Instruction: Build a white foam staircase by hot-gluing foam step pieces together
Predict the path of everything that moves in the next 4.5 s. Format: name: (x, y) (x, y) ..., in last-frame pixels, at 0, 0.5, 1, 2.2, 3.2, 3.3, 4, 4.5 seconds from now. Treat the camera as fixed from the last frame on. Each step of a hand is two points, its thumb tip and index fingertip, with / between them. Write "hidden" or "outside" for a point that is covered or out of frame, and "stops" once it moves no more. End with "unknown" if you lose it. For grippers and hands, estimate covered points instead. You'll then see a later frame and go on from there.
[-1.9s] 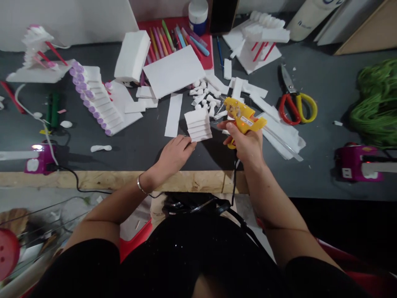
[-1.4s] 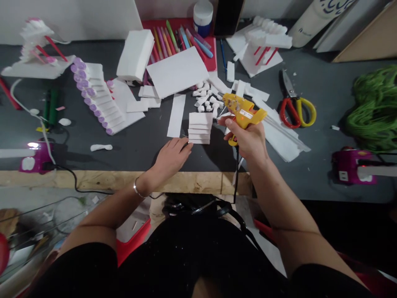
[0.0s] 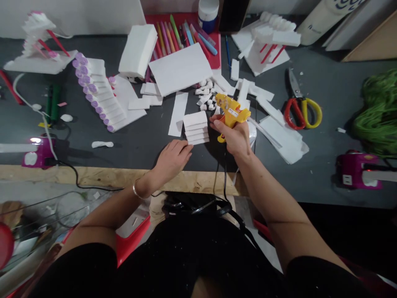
yellow hot glue gun: (231, 112) (230, 112) (231, 112) (226, 113) (224, 114) (224, 114) (239, 111) (244, 111)
left hand: (189, 153)/(191, 147) (188, 120)/(186, 117) (195, 127)/(189, 121) (194, 123)/(190, 122) (193, 121)/(188, 121) (194, 120)/(189, 121) (193, 119)/(191, 118) (171, 117)/(174, 118)
right hand: (212, 120)/(216, 122) (212, 120)/(215, 120) (212, 121)/(215, 122) (207, 127)/(211, 123) (206, 128)/(209, 124) (206, 129)/(209, 124) (216, 121)/(221, 119) (222, 121)/(225, 117)

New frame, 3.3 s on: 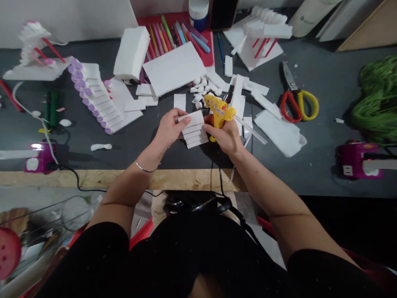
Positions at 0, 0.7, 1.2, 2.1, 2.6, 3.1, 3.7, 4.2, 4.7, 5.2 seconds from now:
yellow hot glue gun: (219, 111) (233, 106) (237, 107) (232, 109) (228, 111) (224, 114) (223, 115) (226, 114) (221, 121) (220, 121)
white foam step piece: (135, 105) (135, 105) (135, 105) (144, 105) (166, 116) (169, 114) (175, 113) (177, 113) (175, 112) (190, 111)
left hand: (189, 119)/(185, 120) (189, 118)/(187, 117) (168, 117)/(170, 117) (140, 115)/(142, 107) (163, 125)/(164, 116) (168, 121)/(166, 111) (176, 119)/(173, 111) (175, 120)/(173, 111) (175, 118)/(172, 108) (188, 116)/(189, 95)
right hand: (202, 126)/(205, 122) (211, 118)/(216, 116) (216, 118)/(220, 114) (215, 120)/(216, 119) (214, 120)/(215, 119) (212, 122)/(210, 119) (211, 123)/(208, 122) (209, 124)/(211, 121) (209, 134)/(208, 134) (205, 130)/(206, 128)

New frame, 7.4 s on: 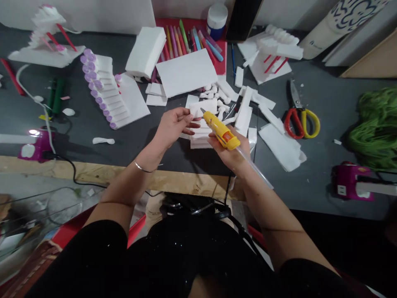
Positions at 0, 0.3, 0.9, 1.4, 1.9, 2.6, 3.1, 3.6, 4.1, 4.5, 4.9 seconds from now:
yellow hot glue gun: (221, 131) (233, 129) (231, 129) (218, 134) (217, 135) (222, 132) (220, 133) (221, 143) (223, 139) (225, 140) (218, 134)
small white foam staircase: (200, 136) (200, 136) (200, 136) (200, 136) (200, 136) (200, 136) (200, 136) (196, 125) (199, 128) (200, 127) (203, 127)
white foam step piece: (203, 108) (200, 107) (194, 107) (198, 108) (201, 109) (192, 102) (196, 111) (187, 100) (191, 102) (190, 101) (194, 100)
left hand: (195, 116)/(194, 118) (193, 113)/(190, 113) (186, 107)/(182, 102) (191, 111)/(185, 111) (192, 114)/(186, 114) (188, 120)/(190, 117) (196, 129)/(192, 122) (189, 120)/(185, 114) (193, 123)/(187, 118) (193, 123)/(188, 117) (197, 125)/(191, 114)
right hand: (208, 138)/(212, 139) (216, 134)/(218, 137) (215, 136)/(219, 138) (208, 140)/(212, 143) (208, 139)/(212, 143) (213, 141)/(221, 144) (211, 142)/(219, 144) (214, 152)/(222, 153) (214, 149)/(223, 149) (216, 149)/(226, 151) (209, 143)/(220, 145)

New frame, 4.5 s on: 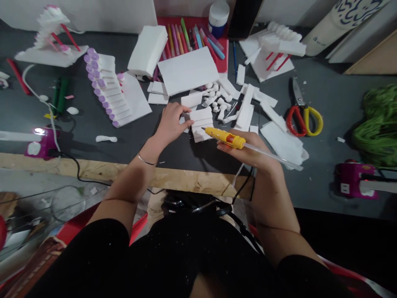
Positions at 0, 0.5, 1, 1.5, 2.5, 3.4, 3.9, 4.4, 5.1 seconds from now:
yellow hot glue gun: (226, 137) (219, 131) (214, 132) (214, 132) (219, 129) (227, 126) (231, 124) (234, 124) (244, 119)
right hand: (217, 147)/(227, 148) (210, 140)/(221, 143) (206, 140)/(217, 143) (205, 140)/(218, 142) (210, 138)/(221, 140) (214, 134)/(221, 135) (218, 132)/(223, 132) (222, 131)/(224, 130) (226, 126)/(236, 129)

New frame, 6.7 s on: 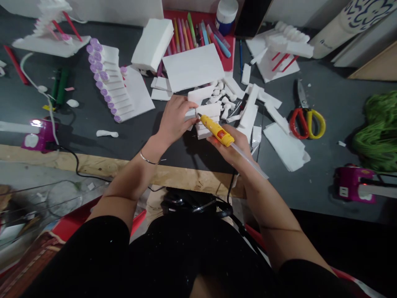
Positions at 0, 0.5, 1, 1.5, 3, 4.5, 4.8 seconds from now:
yellow hot glue gun: (217, 131) (234, 123) (242, 118) (252, 106) (257, 94) (253, 102) (253, 102)
small white foam staircase: (207, 121) (207, 121) (210, 123) (210, 123) (209, 124) (206, 132) (206, 132)
white foam step piece: (200, 94) (198, 94) (190, 90) (207, 97) (221, 100) (219, 109) (219, 109)
left hand: (202, 121)/(196, 110) (201, 121)/(194, 109) (194, 105)/(186, 110) (207, 116)/(200, 117) (205, 117)/(196, 121) (198, 132)/(200, 112) (198, 132)/(199, 110)
right hand: (207, 138)/(219, 142) (219, 129)/(227, 135) (223, 123)/(227, 128) (228, 114)/(233, 116) (230, 103)/(239, 106) (227, 113)/(236, 113) (227, 113)/(235, 113)

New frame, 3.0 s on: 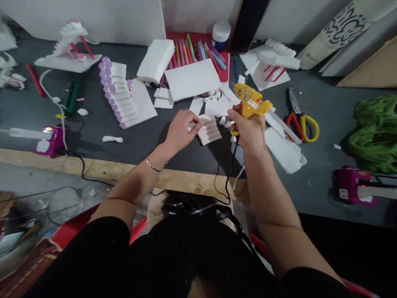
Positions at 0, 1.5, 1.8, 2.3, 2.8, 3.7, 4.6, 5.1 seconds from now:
yellow hot glue gun: (251, 101) (248, 108) (247, 108) (246, 111) stops
small white foam staircase: (208, 129) (206, 136) stops
white foam step piece: (218, 108) (217, 115) stops
left hand: (204, 123)/(196, 127) (198, 137)/(200, 118) (198, 137)/(199, 117) (197, 137)/(198, 117) (197, 136)/(198, 116) (193, 130)/(197, 114) stops
right hand: (227, 110)/(235, 112) (224, 118)/(233, 118) stops

